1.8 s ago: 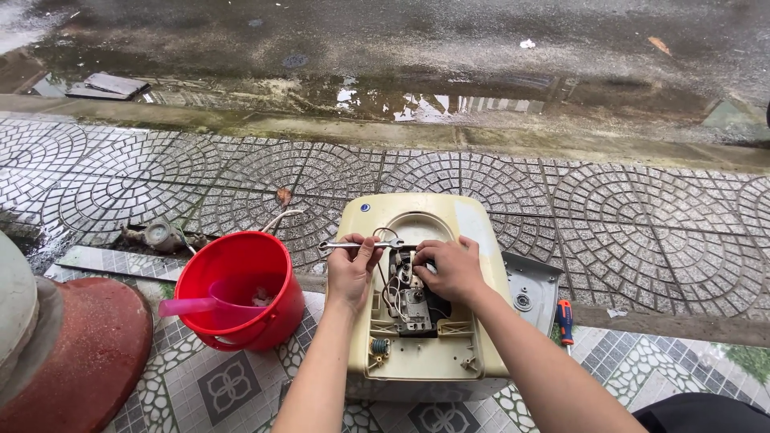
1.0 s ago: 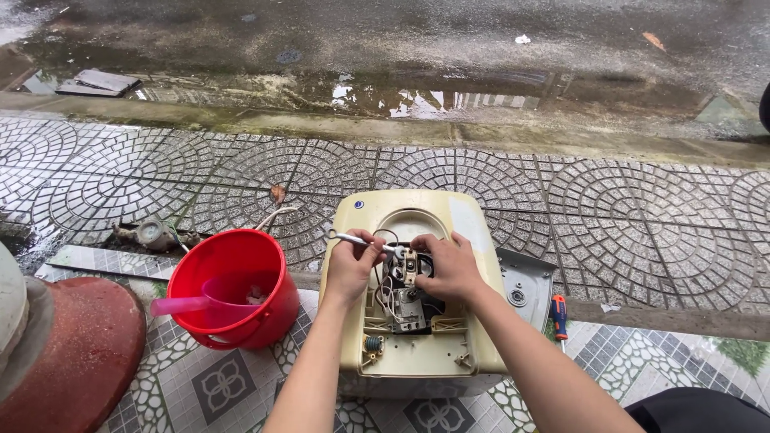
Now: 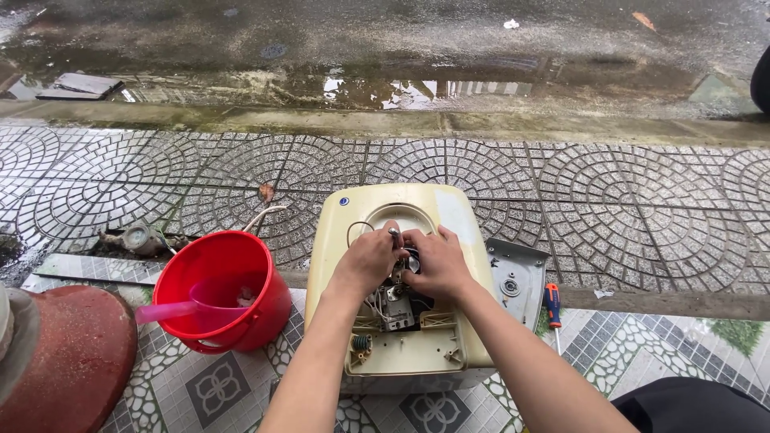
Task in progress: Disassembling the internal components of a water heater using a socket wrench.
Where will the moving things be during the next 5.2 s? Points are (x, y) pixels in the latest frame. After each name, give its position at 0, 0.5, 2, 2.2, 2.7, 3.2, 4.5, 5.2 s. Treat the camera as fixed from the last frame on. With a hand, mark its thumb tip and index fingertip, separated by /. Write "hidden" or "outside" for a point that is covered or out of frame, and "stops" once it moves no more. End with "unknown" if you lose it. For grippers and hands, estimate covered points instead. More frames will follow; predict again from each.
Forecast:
silver combination wrench: (396, 245) (373, 227) (398, 240) (389, 242) (397, 241) (394, 240) (358, 239) (397, 242)
left hand: (404, 251)/(396, 244) (391, 232)/(381, 230) (405, 250)/(401, 247) (401, 251)/(396, 248) (406, 250)/(402, 248) (406, 250)/(401, 248) (380, 239)/(369, 242) (407, 249)/(402, 250)

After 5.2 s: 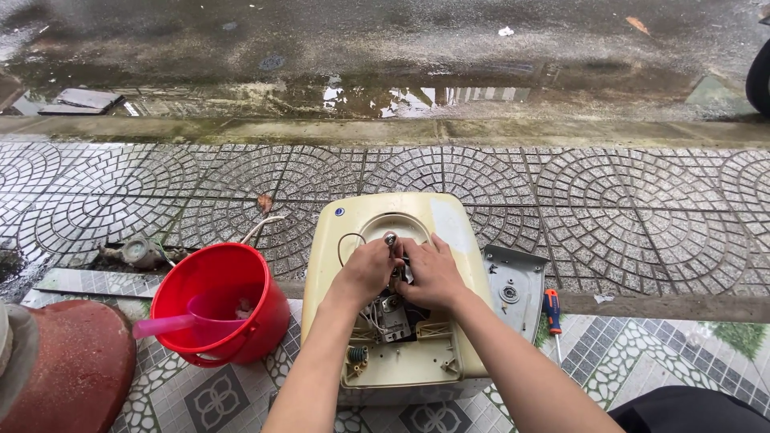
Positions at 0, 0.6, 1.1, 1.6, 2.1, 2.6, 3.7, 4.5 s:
silver combination wrench: (392, 250) (382, 253) (354, 247) (333, 250) (367, 249) (395, 251) (383, 248) (393, 249)
left hand: (402, 257)/(397, 258) (400, 261)/(392, 256) (376, 240)/(360, 248) (345, 238)/(337, 247) (385, 259)/(377, 253) (402, 261)/(395, 255) stops

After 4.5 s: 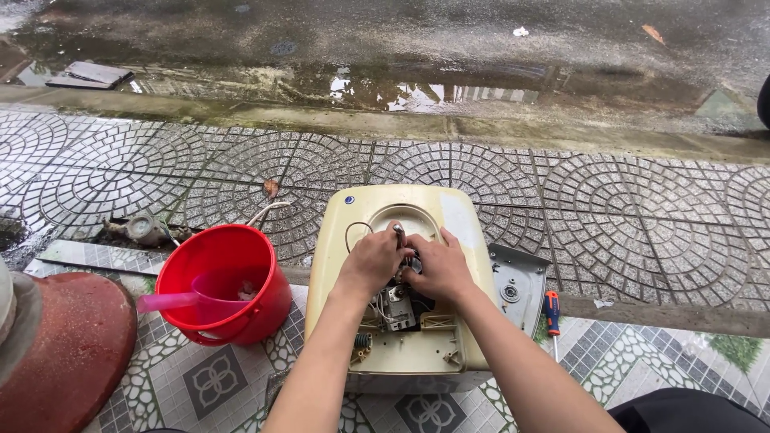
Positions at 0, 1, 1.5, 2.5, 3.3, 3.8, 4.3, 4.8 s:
silver combination wrench: (401, 241) (392, 240) (401, 232) (404, 237) (390, 235) (389, 236) (362, 231) (373, 234)
left hand: (407, 252)/(397, 245) (404, 250)/(401, 248) (410, 245)/(403, 242) (406, 250)/(401, 244) (398, 255)/(397, 247) (402, 251)/(394, 243) (386, 238)/(373, 235) (397, 255)/(391, 245)

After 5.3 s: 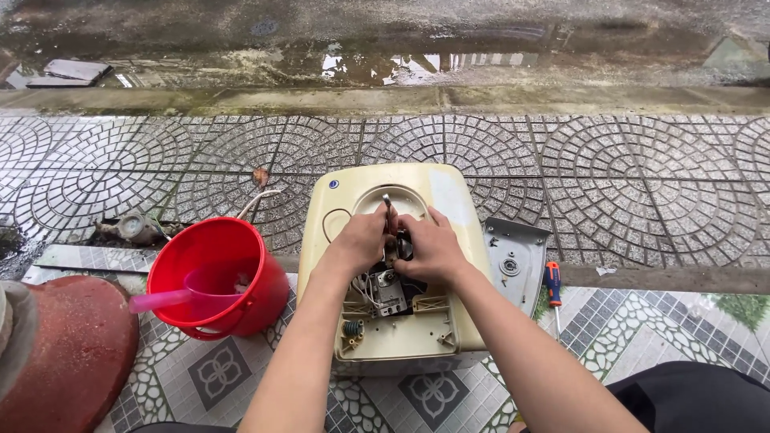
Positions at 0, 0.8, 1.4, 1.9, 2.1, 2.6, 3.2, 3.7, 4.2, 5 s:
silver combination wrench: (387, 216) (338, 218) (343, 218) (371, 220) (385, 218) (356, 213) (311, 222) (318, 222) (376, 216) (392, 213)
left hand: (392, 235)/(389, 225) (359, 218)/(346, 219) (370, 224)/(357, 221) (388, 241)/(385, 235) (390, 239)/(389, 232) (381, 222)/(374, 222) (333, 213)/(318, 219) (344, 215)/(327, 217) (389, 234)/(388, 228) (396, 234)/(389, 225)
right hand: (394, 264)/(396, 227) (390, 247)/(394, 243) (392, 248)/(395, 243) (391, 265)/(394, 229) (387, 266)/(393, 232) (384, 260)/(389, 234) (392, 247)/(393, 243) (400, 259)/(388, 249) (403, 264)/(395, 237) (398, 266)/(399, 233)

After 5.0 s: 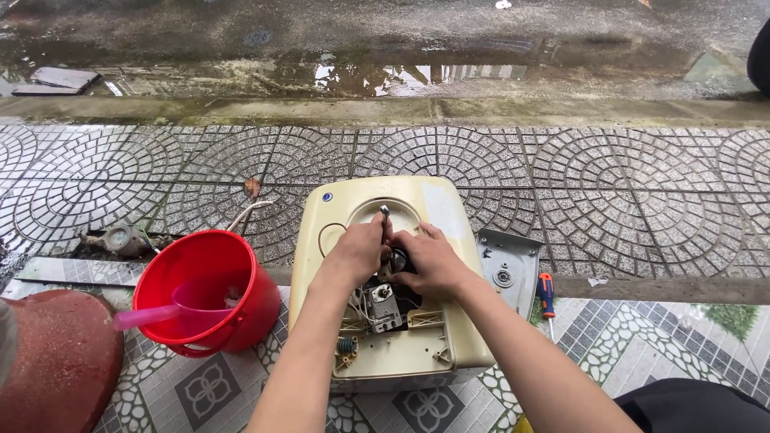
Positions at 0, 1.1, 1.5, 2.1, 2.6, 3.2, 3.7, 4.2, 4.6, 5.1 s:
silver combination wrench: (385, 226) (310, 235) (308, 236) (309, 237) (306, 248) (306, 248) (308, 246) (364, 238) (376, 234) (390, 236)
left hand: (389, 248)/(383, 239) (331, 229)/(317, 231) (328, 229)/(315, 231) (328, 230)/(313, 233) (327, 238)/(313, 240) (329, 240)/(313, 240) (330, 240)/(314, 239) (381, 251)/(382, 249) (384, 246)/(383, 249) (384, 247)/(385, 243)
right hand: (392, 280)/(392, 246) (383, 259)/(382, 251) (383, 275)/(377, 250) (383, 263)/(377, 251) (382, 259)/(376, 248) (385, 261)/(380, 249) (390, 260)/(379, 250) (394, 285)/(382, 242) (391, 283)/(383, 246) (389, 284)/(397, 252)

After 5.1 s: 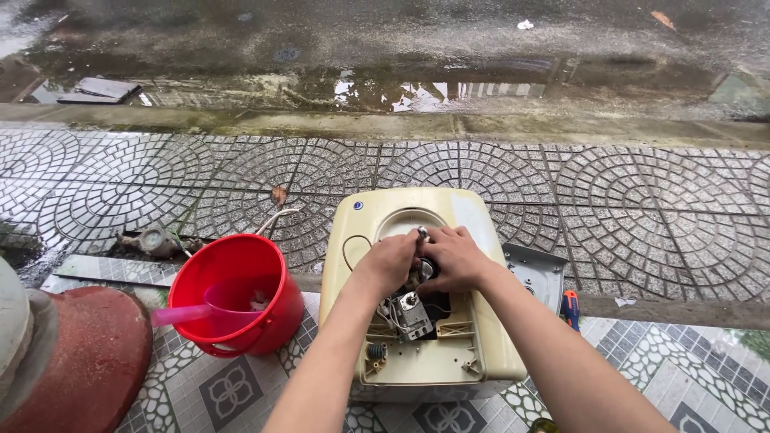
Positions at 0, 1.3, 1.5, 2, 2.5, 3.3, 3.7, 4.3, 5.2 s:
silver combination wrench: (420, 244) (356, 249) (382, 239) (416, 249) (352, 241) (400, 250) (416, 260) (394, 249) (380, 250)
left hand: (414, 255)/(415, 251) (372, 246)/(359, 247) (402, 252)/(399, 249) (410, 257)/(421, 267) (375, 237)/(362, 239) (410, 262)/(410, 259) (415, 262)/(419, 264) (406, 262)/(411, 261) (394, 252)/(388, 246)
right hand: (418, 292)/(425, 261) (421, 294)/(409, 269) (421, 294)/(413, 272) (416, 293)/(416, 276) (420, 293)/(411, 270) (421, 291)/(421, 265) stops

